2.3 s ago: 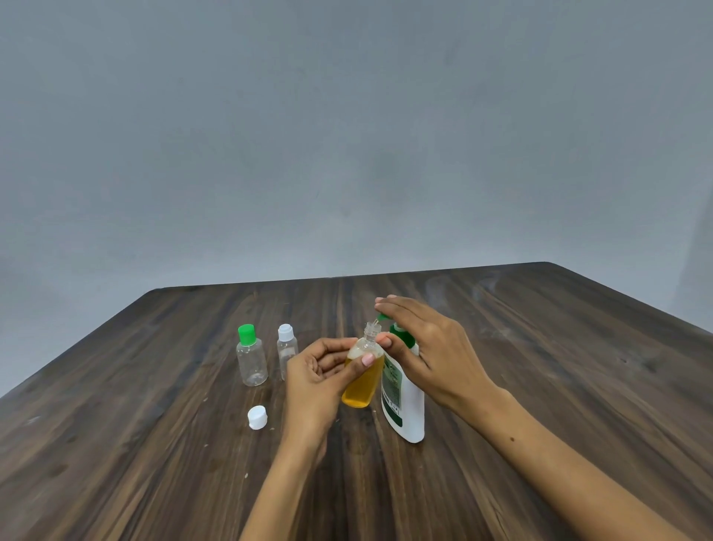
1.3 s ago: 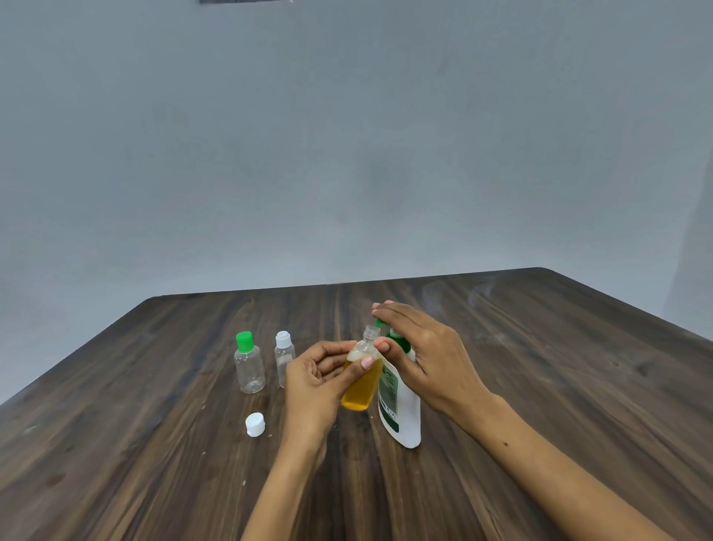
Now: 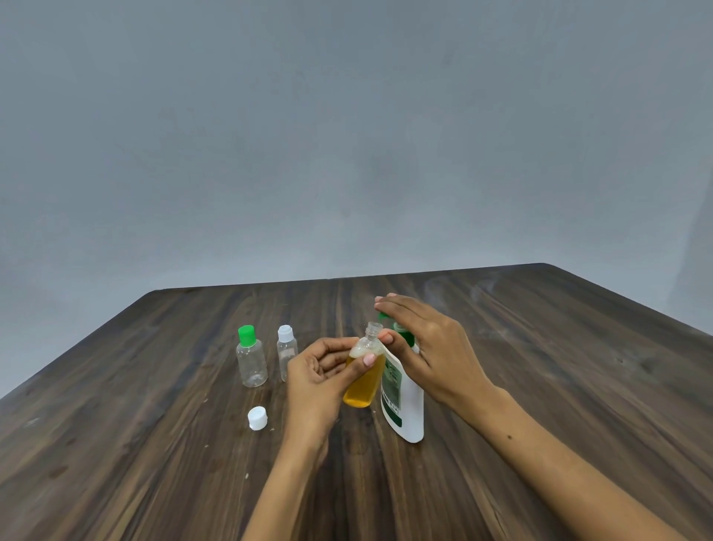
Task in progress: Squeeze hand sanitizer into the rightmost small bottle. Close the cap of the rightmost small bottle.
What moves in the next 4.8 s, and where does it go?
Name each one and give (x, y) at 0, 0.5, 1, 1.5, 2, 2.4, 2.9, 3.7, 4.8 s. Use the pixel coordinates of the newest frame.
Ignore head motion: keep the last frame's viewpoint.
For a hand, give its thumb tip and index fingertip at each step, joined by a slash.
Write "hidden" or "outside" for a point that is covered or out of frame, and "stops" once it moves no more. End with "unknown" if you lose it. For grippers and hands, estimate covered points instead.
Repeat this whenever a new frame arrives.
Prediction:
small clear bottle of amber liquid: (364, 371) (366, 372) (363, 370) (363, 369) (366, 369) (365, 369) (363, 372) (210, 476) (287, 458)
white screw cap: (257, 418) (257, 418) (257, 418) (257, 418) (257, 418) (257, 418) (257, 418) (257, 418) (336, 402)
left hand: (372, 358)/(361, 339) (374, 358)/(362, 339) (371, 357)/(359, 339) (371, 356)/(359, 337) (373, 357)/(362, 338) (372, 356)/(362, 336) (369, 359)/(355, 337) (219, 467)/(191, 443) (296, 456)/(283, 424)
right hand: (380, 324)/(373, 304) (380, 322)/(374, 301) (380, 325)/(373, 303) (377, 328)/(372, 308) (380, 324)/(372, 304) (379, 322)/(371, 304) (378, 321)/(372, 288) (283, 438)/(273, 406) (328, 417)/(330, 380)

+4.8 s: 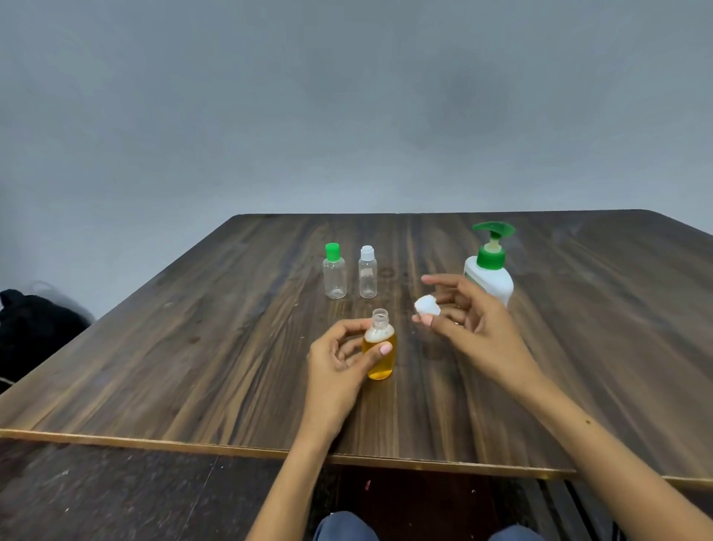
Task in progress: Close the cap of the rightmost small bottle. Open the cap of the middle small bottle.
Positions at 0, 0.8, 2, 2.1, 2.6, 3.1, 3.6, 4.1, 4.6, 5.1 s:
small clear bottle of amber liquid: (380, 348) (378, 351) (380, 349) (380, 350) (380, 349) (382, 349) (403, 304) (410, 275) stops
white screw cap: (428, 307) (379, 313) (380, 313) (380, 319) (381, 316) (381, 316) (402, 273) (410, 250) stops
small clear plastic bottle: (368, 278) (368, 278) (368, 278) (368, 278) (368, 278) (368, 278) (368, 278) (368, 278) (368, 278) (372, 293)
left hand: (389, 347)/(376, 322) (390, 350)/(377, 330) (391, 353)/(379, 336) (392, 353)/(378, 335) (391, 352)/(379, 332) (393, 351)/(379, 333) (414, 312)/(394, 305) (428, 281)/(399, 276) (372, 260)/(368, 227) (373, 267)/(370, 261)
right hand: (419, 319)/(422, 288) (367, 325)/(381, 305) (379, 325)/(364, 294) (384, 321)/(366, 302) (378, 321)/(364, 301) (379, 320)/(370, 299) (436, 318)/(427, 292) (448, 313)/(438, 294) (419, 333)/(408, 317) (423, 332)/(409, 319)

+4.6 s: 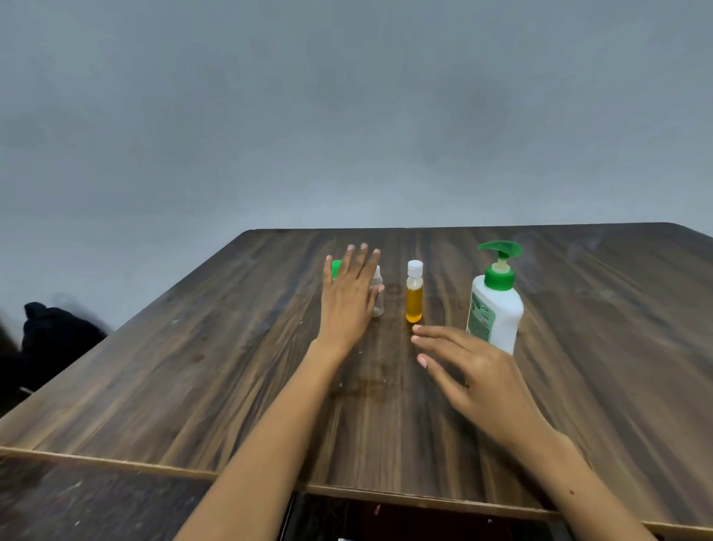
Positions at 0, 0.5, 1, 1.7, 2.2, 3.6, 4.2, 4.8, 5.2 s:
small clear plastic bottle: (378, 296) (376, 312) (409, 376) (417, 375) (424, 369) (426, 356) stops
white flip-top cap: (378, 271) (371, 286) (401, 345) (407, 338) (414, 327) (407, 316) (414, 316) (342, 342) (344, 356)
left hand: (377, 278)/(373, 245) (377, 286)/(374, 281) (407, 352)/(404, 329) (423, 346)/(409, 326) (411, 331)/(416, 300) (420, 320)/(404, 301) (416, 315)/(411, 294) (365, 360)/(355, 342) (374, 361)/(366, 334)
right hand: (423, 357)/(412, 340) (427, 357)/(413, 343) (399, 385)/(398, 346) (409, 378)/(404, 351) (417, 363)/(404, 346) (423, 359)/(417, 332) (421, 358)/(421, 334) (417, 374)/(424, 345) (417, 375)/(424, 346)

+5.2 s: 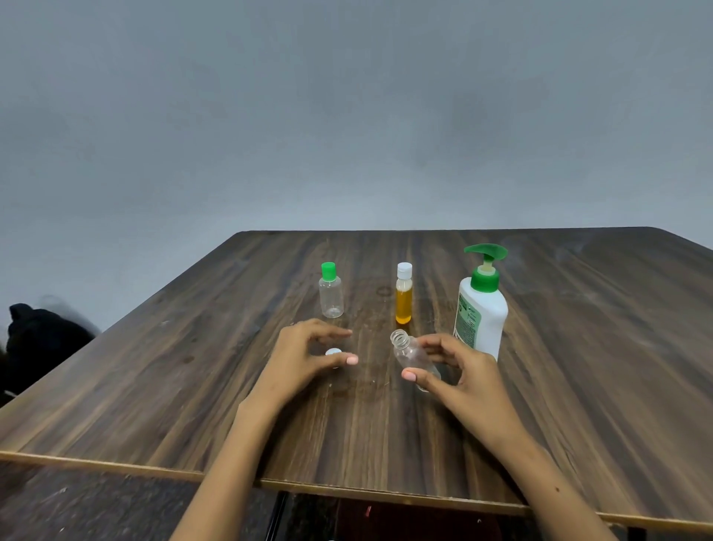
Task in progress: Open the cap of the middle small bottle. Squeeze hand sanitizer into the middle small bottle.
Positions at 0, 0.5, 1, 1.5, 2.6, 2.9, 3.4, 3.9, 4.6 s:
small clear plastic bottle: (416, 360) (418, 358) (408, 315) (442, 291) stops
left hand: (362, 361)/(356, 335) (424, 351)/(420, 331) (416, 291)/(424, 284) (455, 298)/(445, 272) (457, 289)/(445, 264) (457, 289)/(445, 264) (455, 292)/(444, 266) stops
right hand: (405, 375)/(411, 347) (409, 367)/(419, 338) (501, 278)/(502, 246) (479, 268)/(475, 233) (478, 256)/(468, 240) (475, 259)/(466, 244) (476, 256)/(465, 245) (479, 252)/(466, 242) (479, 253)/(466, 239)

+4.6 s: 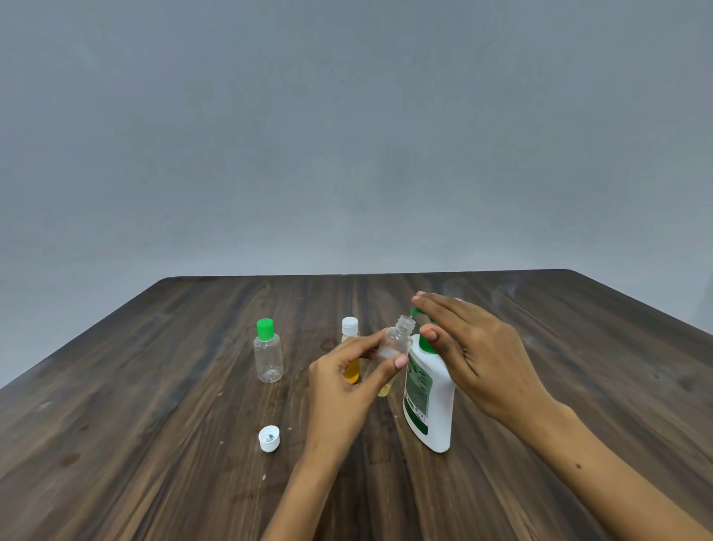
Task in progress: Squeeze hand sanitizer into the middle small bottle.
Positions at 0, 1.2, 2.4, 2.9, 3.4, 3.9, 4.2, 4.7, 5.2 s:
right hand: (427, 317)/(412, 296) (429, 318)/(416, 301) (419, 330)/(414, 306) (420, 323)/(415, 300) (419, 327)/(414, 307) (421, 323)/(416, 301) (421, 325)/(415, 307) (426, 320)/(415, 300) (422, 325)/(414, 306)

